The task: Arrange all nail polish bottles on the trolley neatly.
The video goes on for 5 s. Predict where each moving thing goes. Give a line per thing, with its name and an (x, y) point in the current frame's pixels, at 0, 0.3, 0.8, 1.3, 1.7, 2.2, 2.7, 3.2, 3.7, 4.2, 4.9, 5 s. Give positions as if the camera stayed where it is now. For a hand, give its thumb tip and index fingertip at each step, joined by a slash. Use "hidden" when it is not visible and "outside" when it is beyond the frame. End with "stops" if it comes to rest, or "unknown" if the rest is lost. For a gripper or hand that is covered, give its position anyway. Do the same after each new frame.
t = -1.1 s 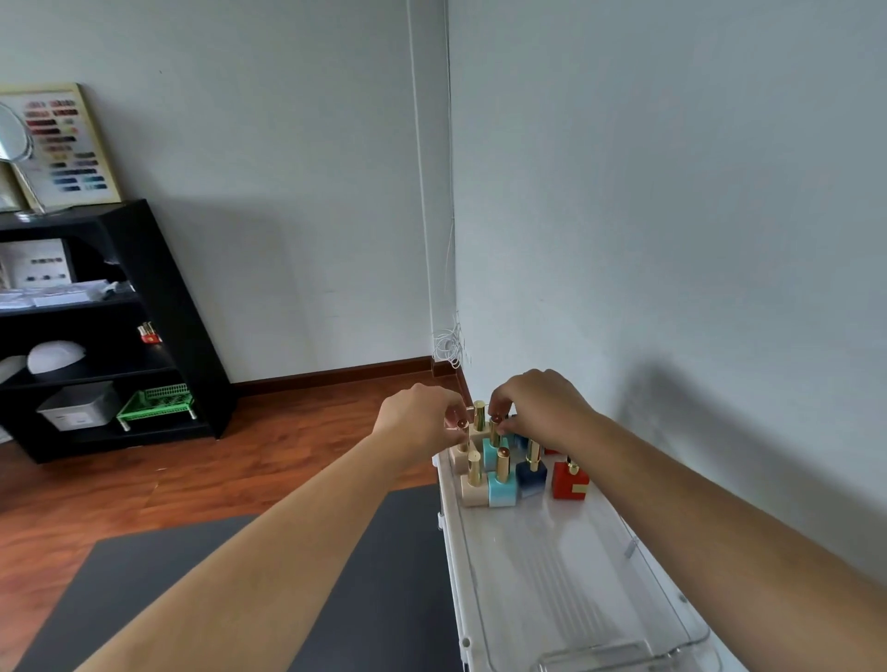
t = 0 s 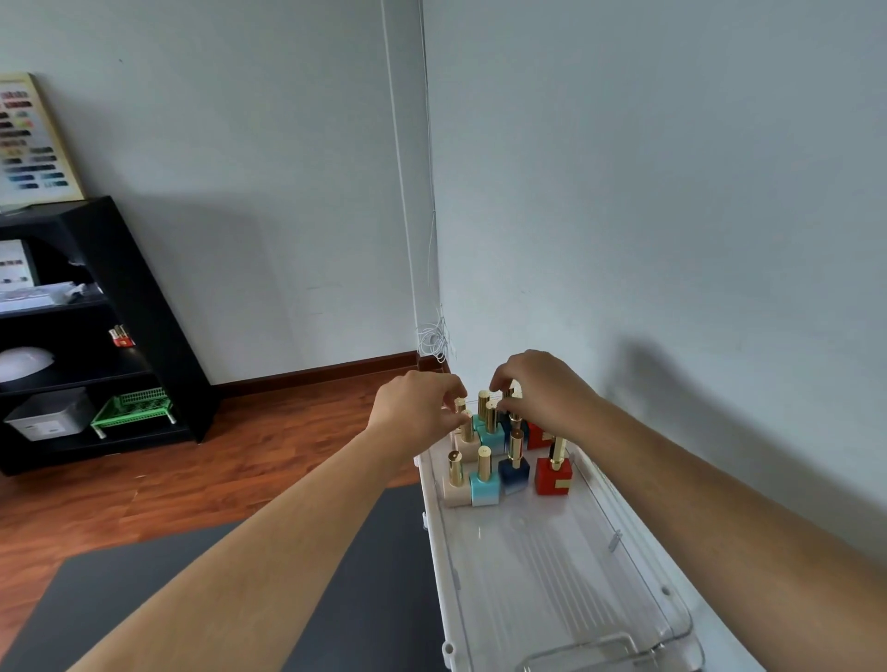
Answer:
beige nail polish bottle with gold cap: (456, 486) (456, 486) (456, 486) (456, 486) (456, 486) (456, 486) (459, 479) (470, 463) (476, 459) stops
turquoise nail polish bottle with gold cap: (485, 485) (485, 485) (485, 485) (485, 485) (485, 485) (485, 485) (490, 472) (494, 456) stops
navy nail polish bottle with gold cap: (514, 471) (514, 471) (514, 471) (522, 455) stops
red nail polish bottle with gold cap: (553, 474) (553, 474) (554, 473) (550, 449) stops
left hand: (468, 410)/(465, 394) (498, 416)/(492, 397) (522, 437)/(522, 421) (525, 416)/(529, 405) (516, 408)/(513, 390) (442, 452)/(455, 433) (460, 453)/(459, 442) (468, 434)/(469, 423) (470, 432)/(468, 405) (524, 396)/(515, 370) (523, 440)/(495, 395) (525, 439)/(496, 394)
right hand: (496, 402)/(490, 388) (529, 401)/(526, 394) (562, 439)/(547, 425) (560, 416)/(539, 402) (555, 404)/(545, 386) (488, 464)/(473, 437) (483, 449)/(473, 434) (488, 423)/(479, 410) (514, 407)/(509, 383) (553, 386)/(547, 371) (542, 448)/(542, 387) (541, 448)/(542, 390)

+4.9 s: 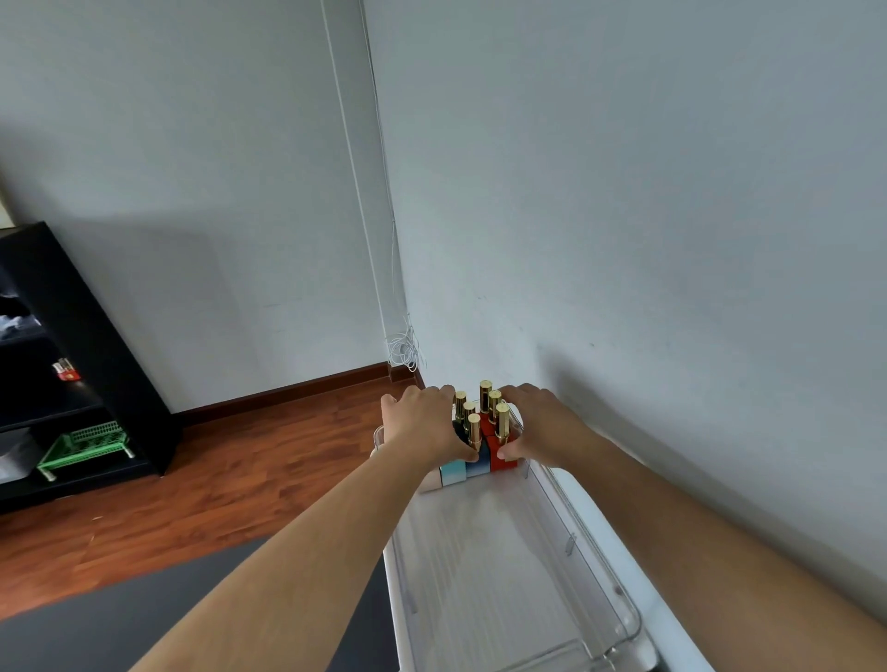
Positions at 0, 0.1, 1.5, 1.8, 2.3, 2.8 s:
left hand: (479, 449)/(450, 405) (480, 448)/(450, 404) (435, 461)/(404, 459) (438, 461)/(407, 461) (449, 459)/(406, 458) (448, 460)/(406, 462)
right hand: (497, 454)/(495, 392) (497, 455)/(496, 396) (466, 443)/(479, 450) (506, 442)/(512, 423) (498, 450)/(507, 416) (486, 450)/(507, 418)

